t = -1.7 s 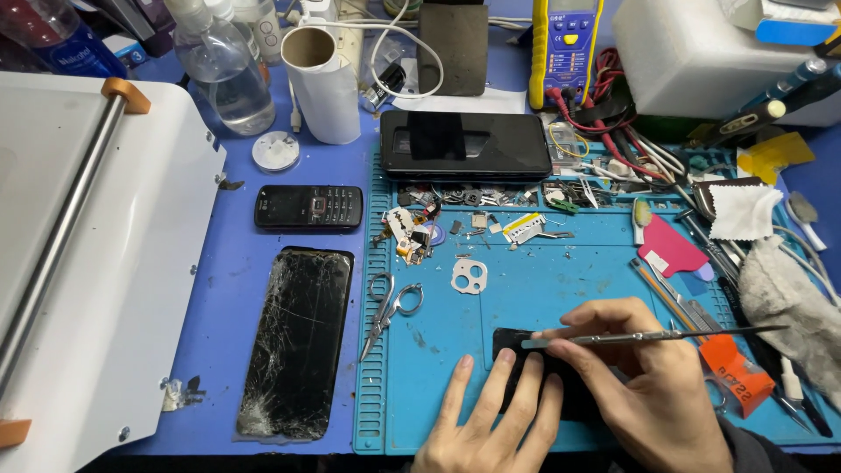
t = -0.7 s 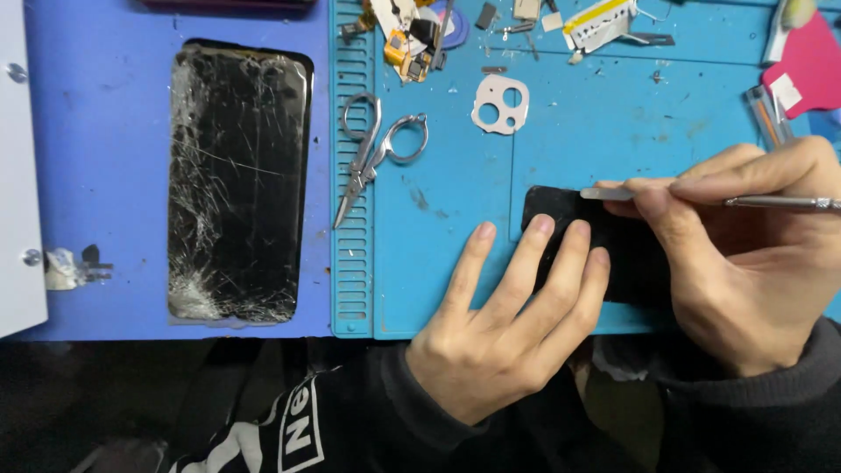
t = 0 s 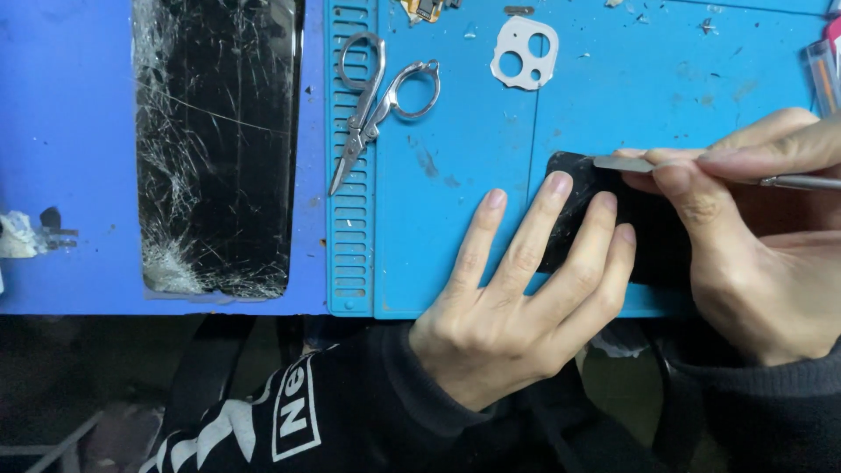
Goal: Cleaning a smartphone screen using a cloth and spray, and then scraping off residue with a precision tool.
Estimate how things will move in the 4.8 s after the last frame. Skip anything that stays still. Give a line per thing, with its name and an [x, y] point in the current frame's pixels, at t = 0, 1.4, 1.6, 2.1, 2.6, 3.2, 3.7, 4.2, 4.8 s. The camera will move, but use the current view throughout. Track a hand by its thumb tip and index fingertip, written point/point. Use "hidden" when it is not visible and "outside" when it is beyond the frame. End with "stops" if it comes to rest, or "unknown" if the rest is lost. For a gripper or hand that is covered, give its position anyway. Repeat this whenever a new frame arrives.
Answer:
metal precision scraper knife: [769, 180] [746, 190] [747, 191] [745, 192] [747, 190] [742, 189] [739, 178] [729, 177] [722, 182]
left hand: [602, 277]/[618, 227] [595, 284]/[612, 234] [596, 283]/[609, 237] [594, 284]/[610, 234] [592, 284]/[608, 234] stops
right hand: [671, 148]/[674, 168] [655, 162]/[669, 183] [650, 161]/[663, 185] [650, 162]/[661, 182] [653, 161]/[665, 177] [642, 158]/[648, 169] [648, 151]/[642, 166] [634, 155]/[629, 169] [630, 159]/[629, 173]

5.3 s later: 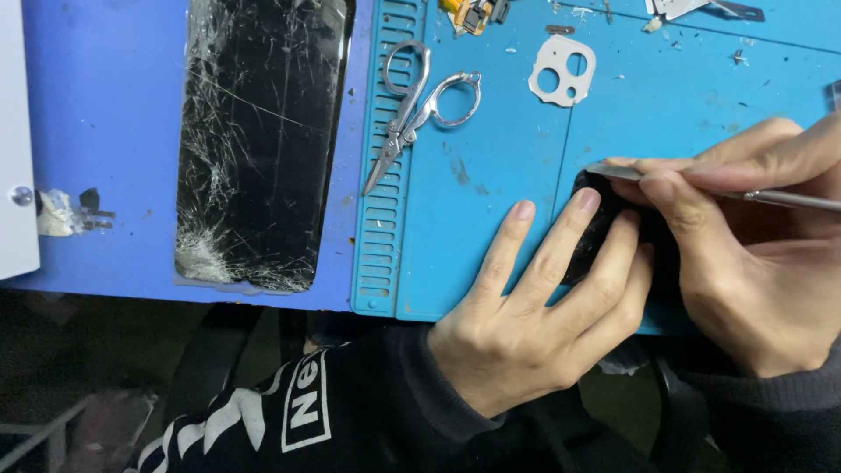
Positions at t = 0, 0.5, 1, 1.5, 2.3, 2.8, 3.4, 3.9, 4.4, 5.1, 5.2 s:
metal precision scraper knife: [754, 196] [752, 197] [751, 210] [759, 215] [760, 220] [756, 220] [752, 221] [761, 221] [781, 259] [750, 265] [737, 273]
left hand: [613, 300]/[634, 246] [614, 301]/[635, 247] [615, 301]/[634, 250] [616, 301]/[633, 251] [617, 305]/[632, 255] [618, 304]/[631, 255] [617, 306]/[633, 254] [617, 305]/[634, 252] [613, 305]/[632, 252] [614, 342]/[614, 302] [613, 342]/[611, 301]
right hand: [665, 165]/[677, 181] [663, 167]/[667, 181] [668, 174]/[707, 187] [664, 173]/[695, 184] [669, 176]/[708, 194] [667, 177]/[721, 194] [663, 179]/[706, 199] [670, 176]/[719, 193] [691, 219]/[710, 232] [659, 215]/[650, 222] [653, 216]/[645, 229]

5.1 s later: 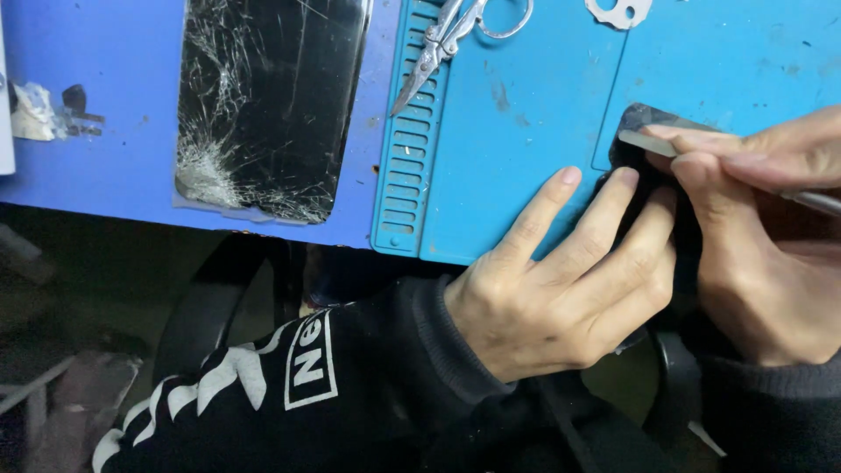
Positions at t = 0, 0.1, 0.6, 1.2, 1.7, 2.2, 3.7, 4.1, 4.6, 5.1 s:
metal precision scraper knife: [788, 196] [774, 205] [768, 209] [781, 196] [771, 207] [772, 214] [781, 228] [776, 212] [765, 214] [772, 203]
left hand: [638, 282]/[637, 243] [636, 283]/[634, 243] [634, 281]/[636, 239] [637, 279]/[640, 240] [638, 283]/[641, 244] [643, 280]/[647, 242] [619, 284]/[626, 243] [622, 280]/[632, 232] [622, 280]/[628, 233] [619, 275]/[639, 222]
right hand: [692, 149]/[681, 157] [686, 150]/[675, 165] [684, 151]/[695, 163] [691, 151]/[695, 172] [694, 161]/[718, 170] [689, 171]/[729, 176] [687, 185]/[728, 191] [690, 183]/[717, 202] [681, 177]/[712, 188] [694, 159]/[709, 171]

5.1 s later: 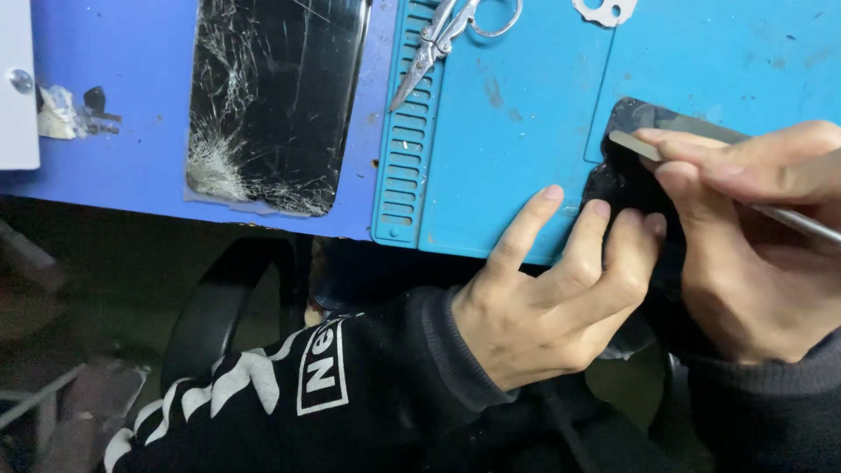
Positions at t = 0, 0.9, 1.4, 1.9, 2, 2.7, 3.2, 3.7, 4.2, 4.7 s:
metal precision scraper knife: [766, 209] [778, 225] [782, 228] [783, 231] [777, 224] [779, 231] [778, 234] [804, 229] [789, 229] [834, 225]
left hand: [617, 279]/[636, 227] [625, 287]/[648, 240] [626, 284]/[644, 240] [627, 285]/[649, 239] [627, 286]/[649, 240] [627, 286]/[649, 240] [627, 285]/[651, 239] [625, 283]/[646, 241] stops
right hand: [690, 166]/[704, 178] [700, 193]/[728, 208] [694, 190]/[729, 196] [691, 184]/[718, 193] [690, 176]/[724, 182] [691, 193]/[737, 187] [696, 190]/[733, 197] [712, 192]/[723, 211] [700, 186]/[739, 187] [731, 174]/[736, 180]

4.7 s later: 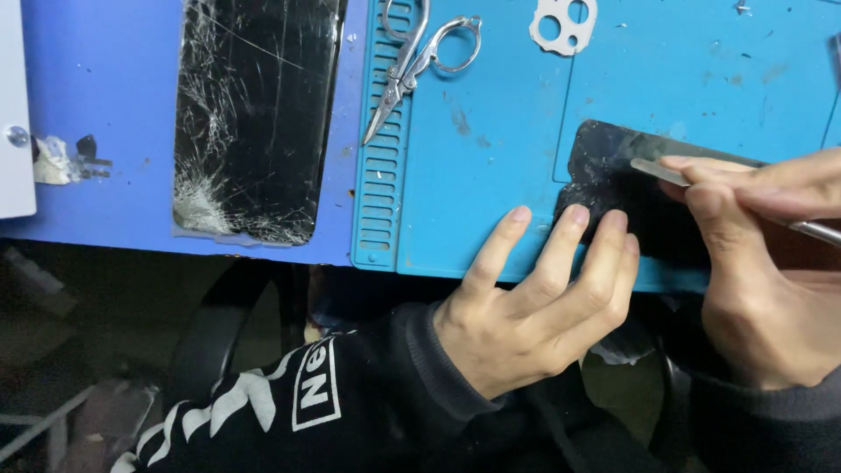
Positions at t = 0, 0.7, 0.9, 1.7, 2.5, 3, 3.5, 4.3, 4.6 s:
metal precision scraper knife: [796, 225] [762, 230] [766, 232] [774, 215] [761, 209] [770, 213] [766, 214] [754, 212] [748, 212]
left hand: [600, 286]/[617, 244] [598, 291]/[619, 248] [600, 293]/[616, 250] [594, 293]/[598, 261] [590, 286]/[608, 239] stops
right hand: [698, 178]/[702, 184] [674, 191]/[707, 201] [673, 182]/[699, 199] [686, 186]/[712, 199] [675, 170]/[670, 184] [678, 181]/[694, 186] [676, 176]/[677, 185] [660, 179]/[673, 188] [659, 175]/[689, 188]

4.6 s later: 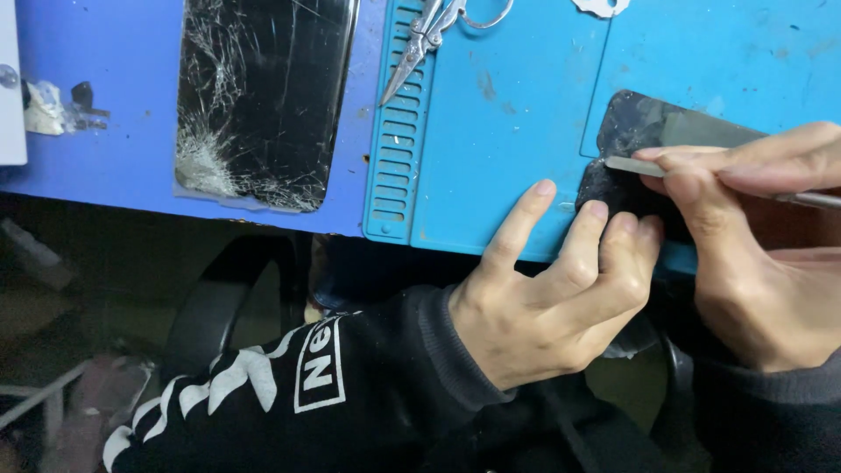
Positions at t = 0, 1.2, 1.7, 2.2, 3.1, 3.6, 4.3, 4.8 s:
metal precision scraper knife: [783, 197] [778, 199] [775, 197] [782, 204] [775, 200] [757, 201] [823, 202] [840, 349]
left hand: [618, 271]/[635, 227] [620, 273]/[633, 225] [619, 275]/[632, 225] [618, 276]/[630, 229] [624, 275]/[630, 230] [623, 275]/[629, 228] [634, 290]/[661, 231] [654, 310]/[669, 271]
right hand: [688, 159]/[720, 172] [687, 161]/[679, 175] [684, 165]/[697, 176] [679, 164]/[685, 185] [677, 162]/[702, 177] [671, 164]/[701, 173] [768, 186]/[742, 196] [726, 311]/[782, 299]

